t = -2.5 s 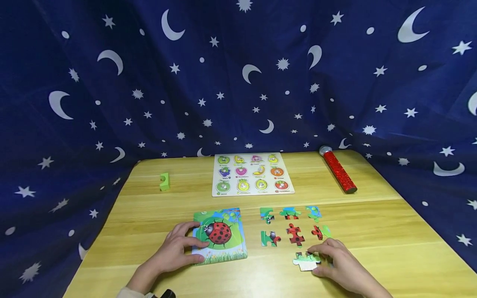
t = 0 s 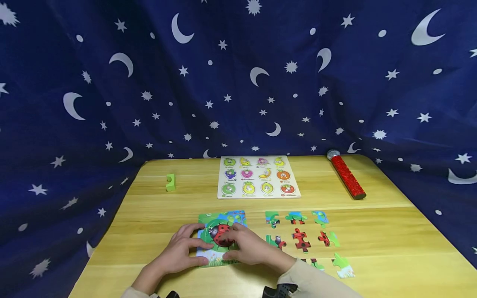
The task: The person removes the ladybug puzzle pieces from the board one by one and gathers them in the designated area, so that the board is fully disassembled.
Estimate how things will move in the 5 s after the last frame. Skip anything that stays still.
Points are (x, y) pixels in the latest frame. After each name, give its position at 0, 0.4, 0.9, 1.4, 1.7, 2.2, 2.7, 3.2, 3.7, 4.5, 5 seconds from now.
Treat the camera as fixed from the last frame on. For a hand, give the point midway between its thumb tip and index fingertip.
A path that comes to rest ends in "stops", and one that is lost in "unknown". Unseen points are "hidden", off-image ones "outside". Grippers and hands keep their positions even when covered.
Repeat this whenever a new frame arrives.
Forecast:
pale blue and green grass puzzle corner piece: (206, 256) (206, 256) (206, 256) (206, 256) (206, 256) (206, 256) (206, 256) (206, 255) (206, 253) (276, 259) (280, 272)
right hand: (224, 253) (217, 255) (217, 258) (217, 258) (217, 260) (217, 259) (216, 258) (216, 258) (218, 256) (285, 265) (291, 279)

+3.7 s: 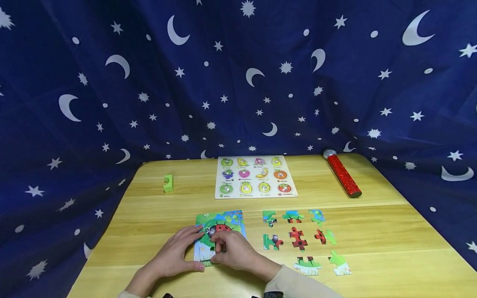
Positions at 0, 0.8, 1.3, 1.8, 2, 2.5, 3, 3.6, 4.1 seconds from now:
pale blue and green grass puzzle corner piece: (203, 252) (272, 257) (277, 270) stops
right hand: (215, 256) (282, 263) (288, 277) stops

